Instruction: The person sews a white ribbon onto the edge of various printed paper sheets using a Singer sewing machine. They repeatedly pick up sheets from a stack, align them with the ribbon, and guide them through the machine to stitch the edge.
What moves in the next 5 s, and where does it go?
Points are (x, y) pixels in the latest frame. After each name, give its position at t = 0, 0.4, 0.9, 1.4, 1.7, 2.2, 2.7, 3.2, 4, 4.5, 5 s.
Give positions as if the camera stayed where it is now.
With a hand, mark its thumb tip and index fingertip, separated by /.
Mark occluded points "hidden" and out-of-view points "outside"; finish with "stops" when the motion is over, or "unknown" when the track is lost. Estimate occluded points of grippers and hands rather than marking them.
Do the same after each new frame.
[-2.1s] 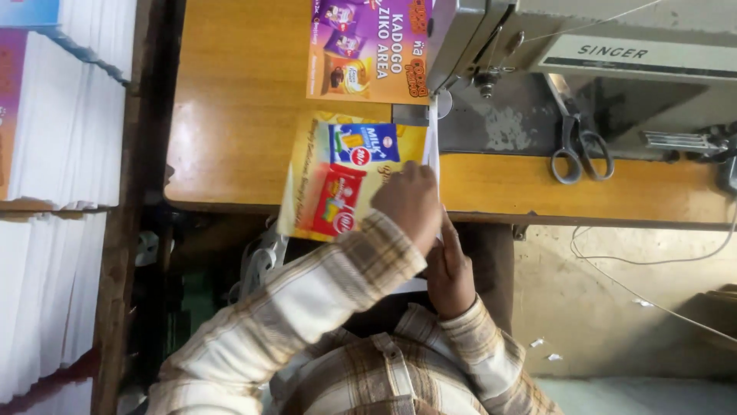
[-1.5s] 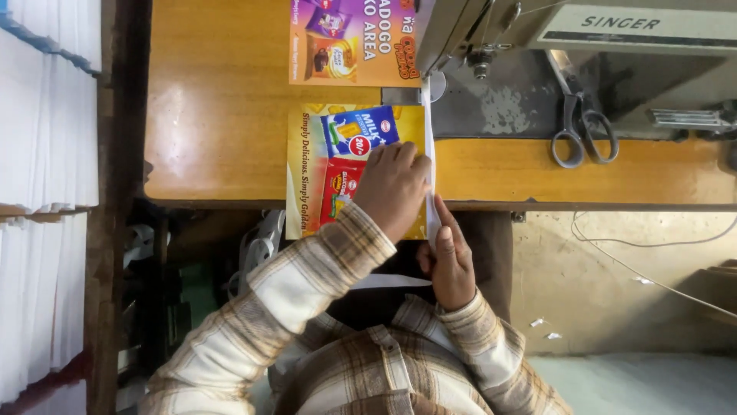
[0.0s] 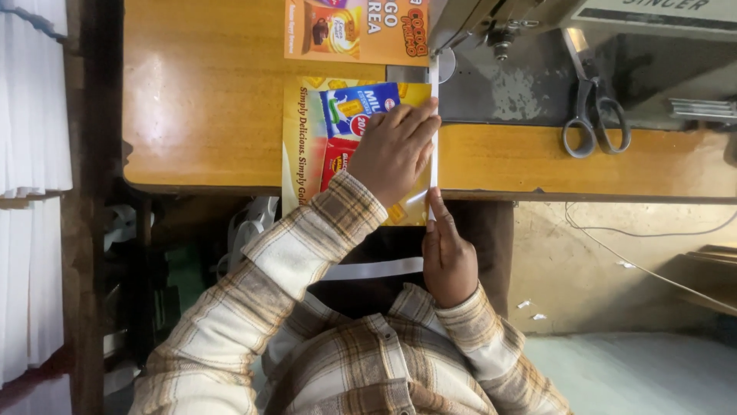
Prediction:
white ribbon: (434, 161) (436, 167) (435, 154) (436, 148) (435, 145) (435, 137) (433, 116) (438, 142) (433, 156) stops
purple and orange printed sheet: (357, 17) (357, 17) (357, 17) outside outside outside hidden hidden hidden hidden hidden
yellow biscuit advert sheet: (355, 150) (357, 151) (355, 143) (358, 118) (357, 115) (359, 82) (355, 43) (355, 36) (358, 36) (356, 27) outside
left hand: (432, 145)/(437, 124) (442, 146)/(437, 123) (446, 153)/(433, 124) (445, 148)/(436, 119) (439, 180)/(435, 142) (437, 152)/(435, 127) (414, 127)/(434, 125) (423, 120)/(430, 117) (440, 147)/(433, 122) (439, 163)/(431, 136) (440, 135)/(429, 110)
right hand: (432, 226)/(432, 191) (433, 227)/(435, 193) (434, 221)/(435, 185) (434, 220)/(439, 182) (436, 224)/(436, 190) (437, 195)/(433, 160) (441, 153)/(431, 126) (444, 161)/(438, 131) (432, 219)/(433, 183) (435, 223)/(432, 185) (438, 199)/(435, 161)

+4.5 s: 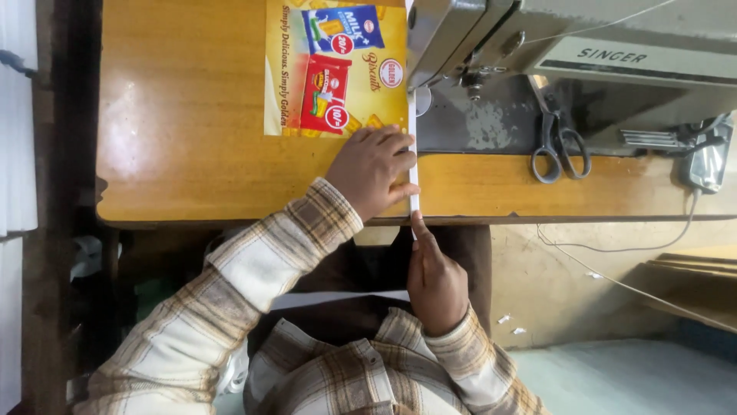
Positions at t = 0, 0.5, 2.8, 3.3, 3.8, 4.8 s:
white ribbon: (413, 179) (413, 178) (419, 187) (427, 193) (419, 187) (419, 199)
yellow biscuit advert sheet: (336, 67) (338, 35) (344, 54) stops
red soy sauce advert sheet: hidden hidden hidden hidden (232, 158) (340, 197)
left hand: (419, 190)/(410, 164) (419, 163)/(407, 140) unknown
right hand: (419, 249)/(414, 212) (420, 225)/(416, 189) (420, 271)/(425, 237) (429, 271)/(434, 236) (425, 265)/(427, 233) (431, 263)/(426, 226)

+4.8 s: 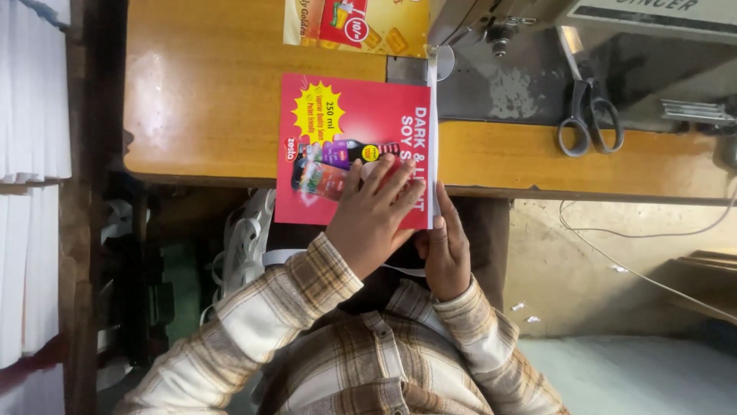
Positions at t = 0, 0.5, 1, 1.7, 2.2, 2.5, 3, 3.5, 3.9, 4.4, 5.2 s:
white ribbon: (433, 156) (430, 150) (432, 149) (431, 148) (431, 146) (432, 146) (433, 138) (434, 143) (434, 141) (435, 131) (432, 118)
yellow biscuit advert sheet: (357, 14) (357, 14) (357, 14) (357, 14) (357, 14) (357, 14) (357, 14) outside outside outside hidden
red soy sauce advert sheet: (354, 151) (351, 145) (354, 139) (354, 136) (355, 136) (354, 138) (357, 128) (358, 117) (359, 95) (359, 65) (361, 11)
left hand: (416, 228)/(422, 183) (415, 181)/(421, 154) (429, 151)/(427, 125) (437, 151)/(435, 118) (437, 161)/(434, 112) (436, 162)/(433, 116) (438, 155)/(435, 109) (443, 173)/(434, 133) (442, 162)/(435, 121) (431, 152)/(435, 133) (426, 107)/(431, 100)
right hand: (441, 220)/(439, 184) (427, 222)/(436, 186) (427, 222)/(434, 186) (423, 221)/(430, 180) (427, 226)/(430, 189) (429, 228)/(429, 190) (432, 221)/(432, 182) (433, 218)/(431, 180) (435, 211)/(434, 170) (438, 187)/(435, 148) (438, 133)/(429, 110)

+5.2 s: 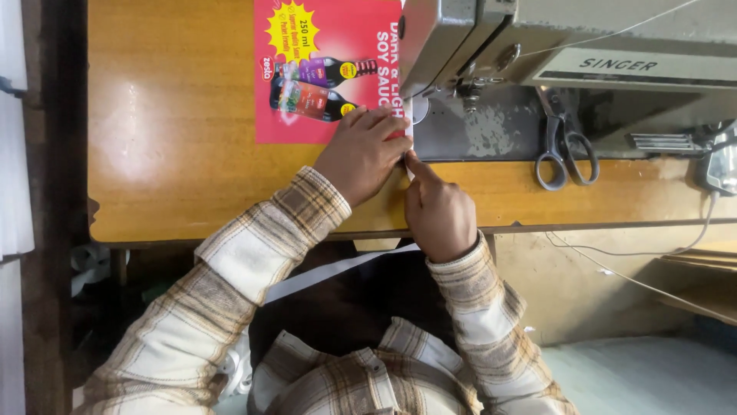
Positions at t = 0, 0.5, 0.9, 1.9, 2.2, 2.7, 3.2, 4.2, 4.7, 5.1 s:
white ribbon: (410, 167) (412, 190) (412, 201) (412, 190) (413, 194) (413, 200) (412, 195) (411, 192) (412, 187) (412, 184)
red soy sauce advert sheet: (330, 69) (330, 71) (330, 76) (332, 48) (331, 37) (330, 35) (329, 33) (328, 14) (330, 0) hidden
left hand: (403, 156)/(408, 148) (413, 166)/(406, 160) (422, 182)/(407, 161) (427, 191)/(410, 162) (427, 182)/(415, 155) (426, 236)/(417, 203) (431, 217)/(415, 178) (424, 209)/(415, 178) (424, 208)/(412, 185) (425, 200)/(415, 176)
right hand: (417, 184)/(406, 160) (421, 236)/(414, 207) (418, 283)/(412, 244) (416, 261)/(412, 221) (419, 262)/(420, 223) (416, 281)/(418, 249) (418, 270)/(415, 230) (418, 262)/(419, 226) (418, 259)/(417, 222) (419, 248)/(416, 210)

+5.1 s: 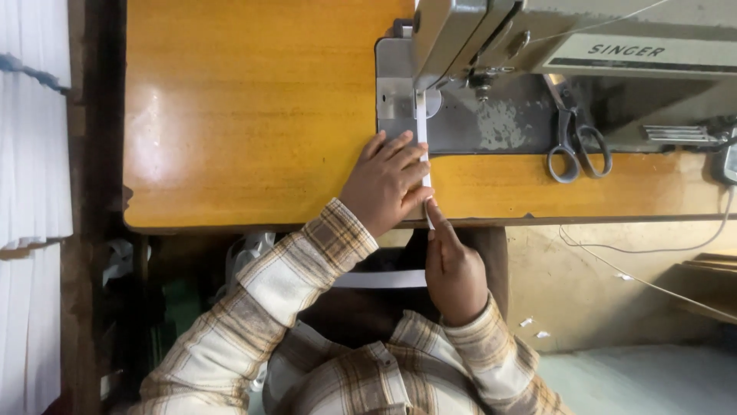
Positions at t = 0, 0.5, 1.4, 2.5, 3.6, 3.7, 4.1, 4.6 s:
white ribbon: (425, 175) (426, 164) (432, 182) (425, 174) (449, 159) (452, 166) (453, 176) (456, 176)
grey-handled scissors: (572, 127) (572, 127) (572, 127) (572, 127) (570, 117) (573, 127) (569, 128) (539, 131)
left hand: (437, 192)/(427, 168) (438, 166)/(423, 148) (434, 163)/(421, 141) (434, 185)/(420, 162) (422, 21)/(419, 26) (429, 29)/(423, 33) (417, 38)/(412, 43) (416, 32)/(404, 40)
right hand: (432, 237)/(428, 200) (430, 211)/(421, 180) (425, 245)/(429, 209) (425, 245)/(419, 207) (558, 152)/(570, 133) (570, 147)/(565, 142) (559, 148)/(560, 159) (535, 170)/(549, 151)

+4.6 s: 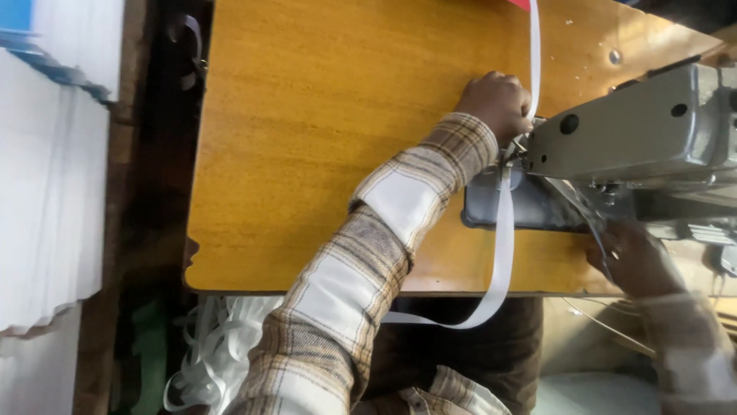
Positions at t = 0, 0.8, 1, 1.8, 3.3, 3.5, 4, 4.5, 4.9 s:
white ribbon: (504, 242) (498, 237) (491, 243) (459, 242) (502, 234) (485, 242) (471, 245) stops
grey-handled scissors: (587, 213) (588, 202) (613, 215) stops
left hand: (526, 123)/(515, 129) (552, 82)/(525, 75) (528, 72)/(500, 34) (460, 359)/(454, 346) outside/(246, 410) (344, 362)/(332, 356) (527, 254)/(532, 227) (514, 268)/(511, 242) (522, 293)/(505, 263)
right hand: (592, 254)/(603, 238) (582, 210)/(600, 214) (602, 242)/(613, 244) (571, 383)/(557, 368) (504, 314)/(517, 283) (502, 325)/(509, 295) (513, 331)/(520, 304) (520, 346)/(525, 319) (517, 361)/(518, 325)

